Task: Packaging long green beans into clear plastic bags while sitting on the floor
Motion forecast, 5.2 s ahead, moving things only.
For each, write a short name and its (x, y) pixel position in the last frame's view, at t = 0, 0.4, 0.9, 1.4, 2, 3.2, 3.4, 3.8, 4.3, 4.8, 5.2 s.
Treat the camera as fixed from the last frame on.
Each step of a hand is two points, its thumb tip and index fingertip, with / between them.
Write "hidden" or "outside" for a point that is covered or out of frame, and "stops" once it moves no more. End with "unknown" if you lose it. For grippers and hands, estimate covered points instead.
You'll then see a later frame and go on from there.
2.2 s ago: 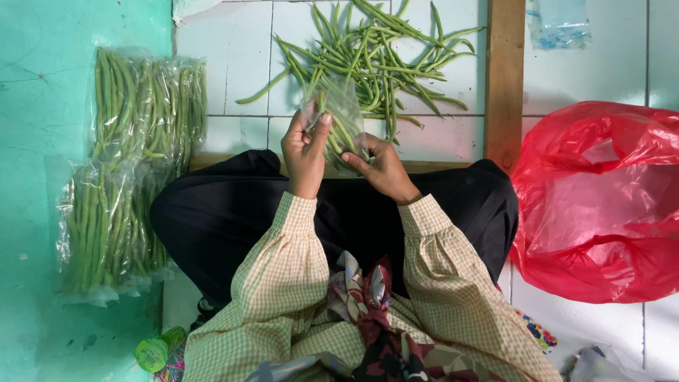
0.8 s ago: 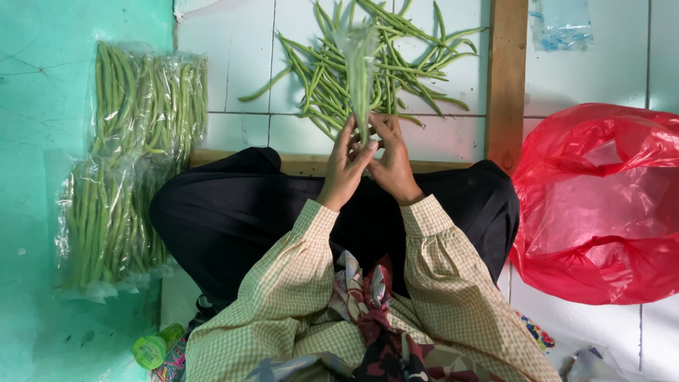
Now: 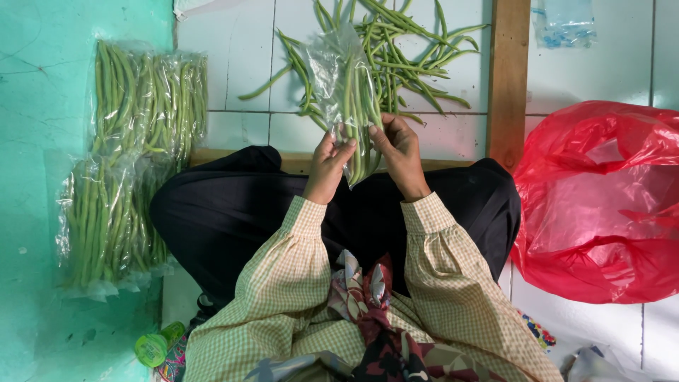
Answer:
clear plastic bag of green beans: (351, 104) (353, 102) (359, 97) (364, 94) (351, 103) (340, 130) (342, 132) (341, 127) (341, 142) (344, 151) (365, 128)
left hand: (355, 141)/(352, 125) (367, 158)/(359, 137) (364, 154)/(357, 141) (361, 151)/(358, 141) (351, 141)/(348, 133) (357, 131)/(351, 132) (358, 129)/(351, 131) (347, 127)/(341, 130) (336, 118)/(329, 109) (349, 117)/(342, 112) (331, 125)/(310, 97)
right hand: (370, 126)/(369, 118) (380, 123)/(376, 115) (371, 130)/(381, 117) (376, 126)/(380, 114) (372, 128)/(371, 118) (351, 145)/(354, 140) (342, 153)/(346, 145) (338, 157)/(343, 155) (335, 164)/(340, 162) (335, 176)/(334, 172) (345, 153)/(346, 152)

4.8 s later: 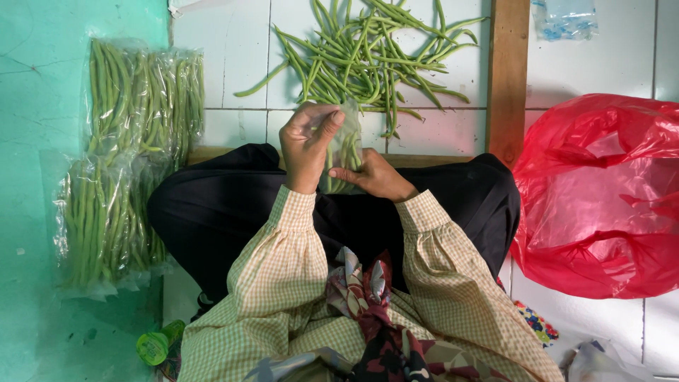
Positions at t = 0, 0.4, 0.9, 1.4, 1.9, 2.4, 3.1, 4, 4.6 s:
clear plastic bag of green beans: (341, 147) (362, 124) (369, 123) (378, 113) (357, 113) (356, 120) (347, 124) (333, 116) (333, 113)
left hand: (344, 113)/(337, 108) (326, 122)/(305, 93) (361, 161)/(355, 159) (383, 171)/(362, 136) (354, 158)/(353, 142) (346, 150)/(350, 136) (369, 169)/(355, 147) (364, 171)/(342, 136) (361, 168)/(343, 138)
right hand: (332, 173)/(331, 169) (341, 149)/(343, 149) (356, 135)/(357, 146) (376, 125)/(372, 128) (390, 118)/(389, 106) (368, 133)/(366, 135) (365, 137)/(366, 127) (353, 147)/(358, 133) (356, 146)/(364, 131)

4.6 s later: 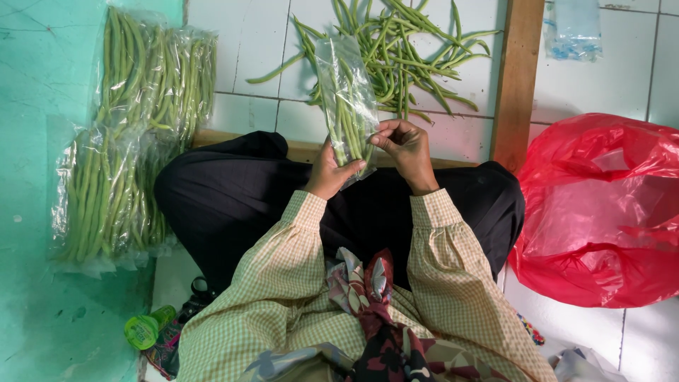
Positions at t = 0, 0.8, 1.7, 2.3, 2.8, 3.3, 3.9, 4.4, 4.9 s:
clear plastic bag of green beans: (347, 106) (352, 111) (353, 114) (367, 106) (355, 122) (341, 157) (363, 98) (340, 118) (340, 117)
left hand: (368, 163)/(353, 132) (350, 147)/(352, 133) (344, 142)/(345, 135) (381, 170)/(374, 138) (365, 153)/(359, 138) (333, 124)/(335, 115) (339, 134)/(314, 113) (329, 130)/(335, 124) (357, 150)/(344, 129)
right hand: (367, 140)/(376, 127) (365, 138)/(369, 132) (369, 139)/(374, 140) (356, 155)/(359, 156) (362, 146)/(357, 128) (344, 195)/(341, 182) (357, 145)/(358, 135) (349, 145)/(343, 140) (349, 146)/(351, 148)

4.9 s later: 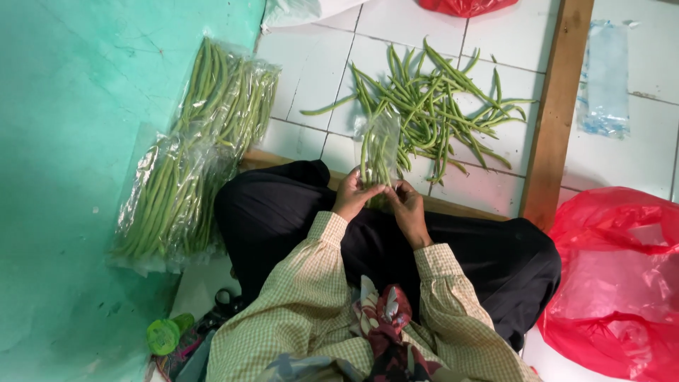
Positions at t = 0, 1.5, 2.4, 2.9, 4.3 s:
clear plastic bag of green beans: (378, 157) (375, 149) (346, 159) (344, 168) (384, 181)
left hand: (388, 189)/(378, 168) (389, 138)/(379, 133) (361, 165)/(357, 154) (361, 174)/(347, 153) (393, 204)/(386, 191)
right hand: (384, 185)/(384, 187) (395, 187)/(385, 188) (417, 159)/(422, 146) (426, 171)/(434, 157) (483, 180)/(483, 159)

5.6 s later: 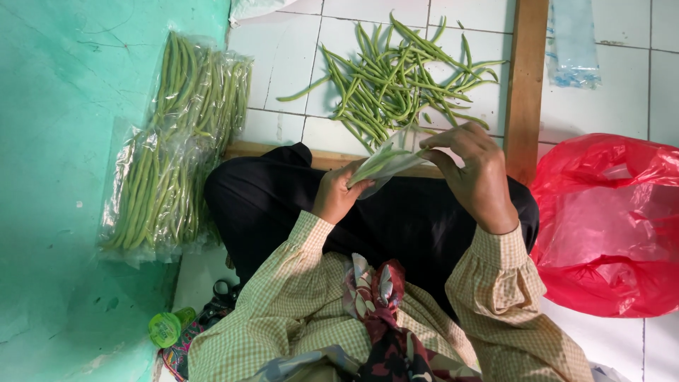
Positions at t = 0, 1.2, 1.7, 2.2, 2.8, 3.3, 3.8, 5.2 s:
clear plastic bag of green beans: (384, 166) (395, 158) (381, 133) (356, 153) (403, 114) (355, 120) (360, 118) (384, 151)
left hand: (375, 180)/(371, 170) (388, 182)/(385, 172) (400, 136)/(390, 120) (326, 110)/(337, 96) (399, 169)/(371, 130) (373, 142)/(379, 133) (377, 131)/(363, 111) (372, 156)/(346, 123)
right hand: (421, 151)/(426, 148) (439, 131)/(439, 126) (376, 191)/(374, 177) (364, 205)/(362, 198) (394, 165)/(403, 144) (382, 174)/(396, 143) (380, 173)/(384, 160) (372, 182)/(371, 182)

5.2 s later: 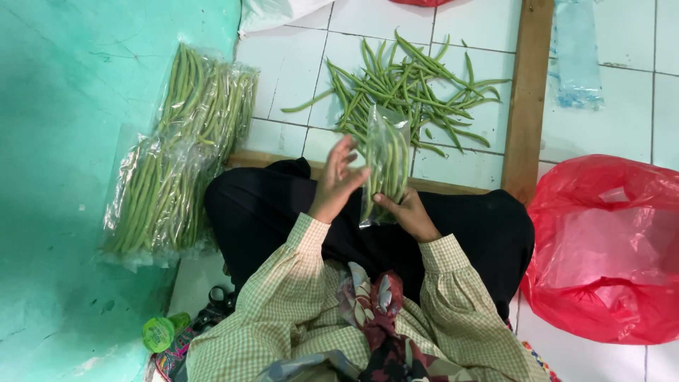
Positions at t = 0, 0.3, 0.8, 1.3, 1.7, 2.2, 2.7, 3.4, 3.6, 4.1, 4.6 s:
clear plastic bag of green beans: (385, 166) (379, 163) (385, 176) (384, 163) (247, 164) (113, 185) (140, 189) (172, 181) stops
left hand: (372, 171)/(349, 136) (384, 180)/(379, 183) (381, 188)/(378, 191) (366, 202)/(363, 190) (240, 203)/(224, 183) (148, 218)/(134, 202) (155, 225)/(140, 207) (341, 182)/(337, 155) (380, 190)/(381, 171) (412, 185)/(409, 166) (542, 243)/(550, 228)
right hand: (373, 195)/(371, 195) (372, 194)/(374, 177) (384, 188)/(387, 182) (394, 172)/(401, 173) (257, 165)/(266, 154) (157, 179)/(155, 138) (166, 218)/(138, 187) (398, 186)/(403, 174) (392, 174)/(397, 181) (412, 180)/(422, 164) (561, 246)/(607, 242)

